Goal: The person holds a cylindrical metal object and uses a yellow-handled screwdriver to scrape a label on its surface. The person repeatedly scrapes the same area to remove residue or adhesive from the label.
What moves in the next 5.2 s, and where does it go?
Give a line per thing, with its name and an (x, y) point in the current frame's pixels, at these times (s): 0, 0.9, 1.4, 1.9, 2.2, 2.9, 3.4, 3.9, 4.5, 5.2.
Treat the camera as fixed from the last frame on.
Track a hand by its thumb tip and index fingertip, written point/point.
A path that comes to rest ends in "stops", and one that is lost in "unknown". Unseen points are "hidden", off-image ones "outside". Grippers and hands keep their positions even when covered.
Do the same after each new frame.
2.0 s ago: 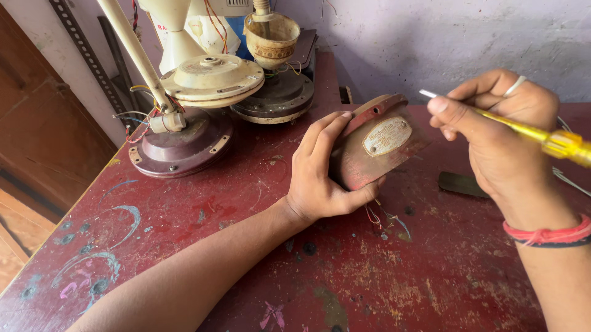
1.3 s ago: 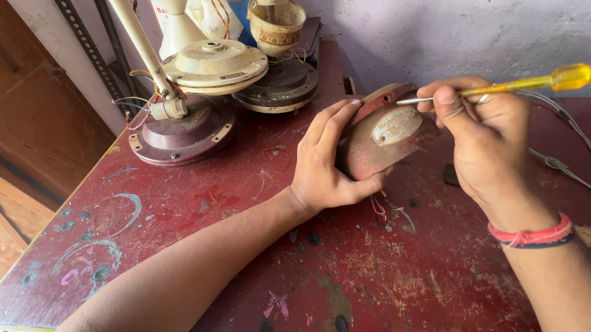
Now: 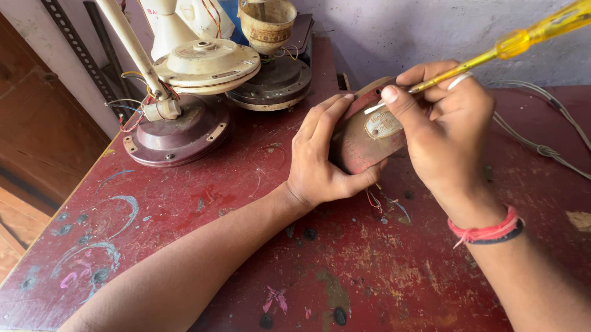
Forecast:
reddish cylindrical metal motor housing: (371, 134) (380, 126) (370, 129) (369, 130) (368, 130) (374, 125) (374, 122) (376, 122) (367, 124) (373, 117)
yellow-handled screwdriver: (489, 56) (502, 56) (483, 56) (479, 54) (471, 56) (485, 73) (481, 85) (485, 74) (468, 74) (479, 68)
left hand: (379, 161)/(350, 96) (380, 159)/(351, 95) (380, 159)/(350, 94) (379, 159)/(350, 94) (377, 159)/(351, 92) (380, 158)/(352, 91) (382, 155)/(352, 89) (380, 154)/(353, 88) (381, 153)/(350, 87) (381, 156)/(353, 79)
right hand: (405, 87)/(418, 79) (415, 74)/(432, 68) (394, 76)/(407, 76) (391, 83)/(405, 79) (390, 77)/(404, 76) (389, 91)/(402, 86) (392, 92)/(402, 87) (391, 89)/(399, 86) (388, 88)/(394, 90) (387, 85)/(395, 85)

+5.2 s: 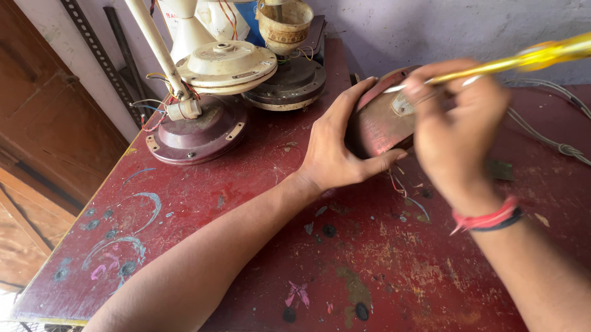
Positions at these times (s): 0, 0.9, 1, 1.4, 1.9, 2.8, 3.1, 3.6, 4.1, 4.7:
reddish cylindrical metal motor housing: (390, 116) (389, 117) (399, 113) (415, 116) (406, 118) (410, 116) (411, 116) (411, 116) (400, 109) (406, 116)
yellow-handled screwdriver: (501, 65) (488, 74) (515, 63) (531, 47) (511, 54) (527, 51) (531, 47) (525, 35) (491, 39) (510, 36)
left hand: (398, 155)/(370, 79) (404, 160)/(380, 74) (407, 161)/(381, 75) (416, 167)/(394, 77) (410, 166)/(389, 77) (411, 163)/(389, 78) (411, 163)/(390, 78) (411, 161)/(390, 78) (400, 152)/(373, 76) (405, 161)/(385, 80)
right hand: (405, 84)/(413, 84) (409, 86)/(415, 88) (426, 81)/(433, 81) (450, 67)/(464, 62) (444, 75)/(460, 65) (443, 69)/(457, 63) (442, 67)/(455, 61) (449, 62)/(462, 53) (435, 58)/(430, 69) (442, 63)/(435, 89)

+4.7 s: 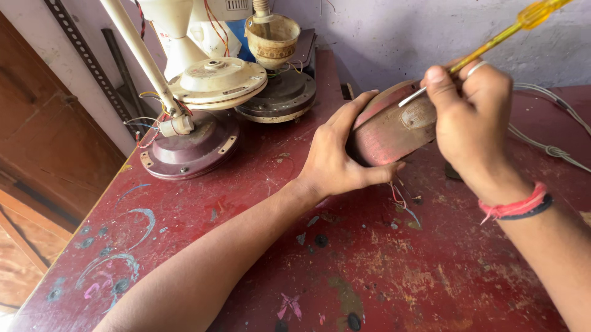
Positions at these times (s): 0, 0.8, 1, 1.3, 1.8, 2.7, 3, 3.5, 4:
reddish cylindrical metal motor housing: (395, 124) (399, 129) (400, 131) (398, 130) (405, 130) (405, 129) (409, 131) (403, 130) (400, 133)
yellow-handled screwdriver: (489, 44) (488, 47) (482, 51) (483, 51) (492, 49) (492, 51) (490, 53) (488, 55) (468, 62)
left hand: (397, 168)/(372, 90) (398, 174)/(378, 93) (398, 176)/(380, 93) (397, 175)/(379, 92) (399, 176)/(383, 94) (397, 176)/(385, 92) (399, 176)/(389, 93) (397, 176)/(383, 95) (398, 176)/(389, 94)
right hand: (426, 72)/(422, 97) (438, 73)/(428, 96) (441, 77)/(432, 98) (438, 76)/(433, 96) (443, 66)/(434, 92) (444, 73)/(437, 93) (441, 75)/(437, 93) (441, 73)/(441, 96) (426, 89)/(428, 102)

